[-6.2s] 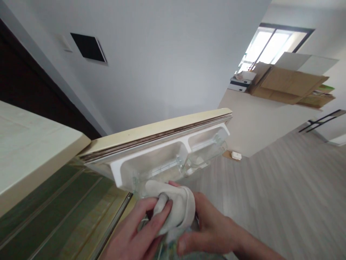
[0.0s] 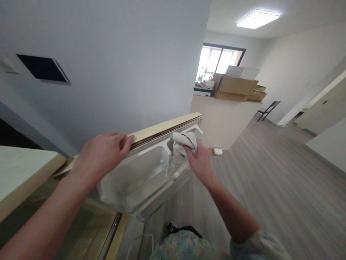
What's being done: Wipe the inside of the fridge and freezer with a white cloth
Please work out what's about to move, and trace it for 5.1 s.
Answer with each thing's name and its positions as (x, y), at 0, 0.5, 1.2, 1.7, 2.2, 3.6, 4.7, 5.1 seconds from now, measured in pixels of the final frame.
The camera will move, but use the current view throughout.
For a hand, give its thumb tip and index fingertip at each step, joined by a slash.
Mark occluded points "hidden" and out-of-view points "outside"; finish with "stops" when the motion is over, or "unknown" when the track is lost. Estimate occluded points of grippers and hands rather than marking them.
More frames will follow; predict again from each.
white cleaning cloth: (183, 145) (118, 176) (123, 181) (148, 158) (142, 174) (168, 177) (188, 158) (183, 164)
right hand: (184, 146)/(182, 144) (121, 182)/(111, 177) (129, 184)/(122, 185) (146, 167)/(140, 157) (139, 188)/(137, 184) (177, 160)/(174, 161) (191, 148)/(186, 149) (189, 150)/(183, 148)

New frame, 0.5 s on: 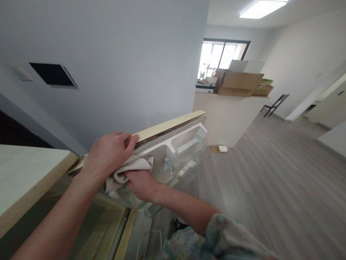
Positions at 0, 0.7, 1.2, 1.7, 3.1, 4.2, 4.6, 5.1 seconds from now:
white cleaning cloth: (125, 173) (130, 178) (153, 156) (148, 172) (172, 175) (193, 156) (187, 162) (184, 167)
right hand: (128, 179)/(119, 174) (136, 182)/(130, 182) (151, 165)/(146, 156) (145, 185)/(143, 181) (181, 159)/(178, 159) (195, 147)/(190, 148) (193, 148)/(187, 147) unknown

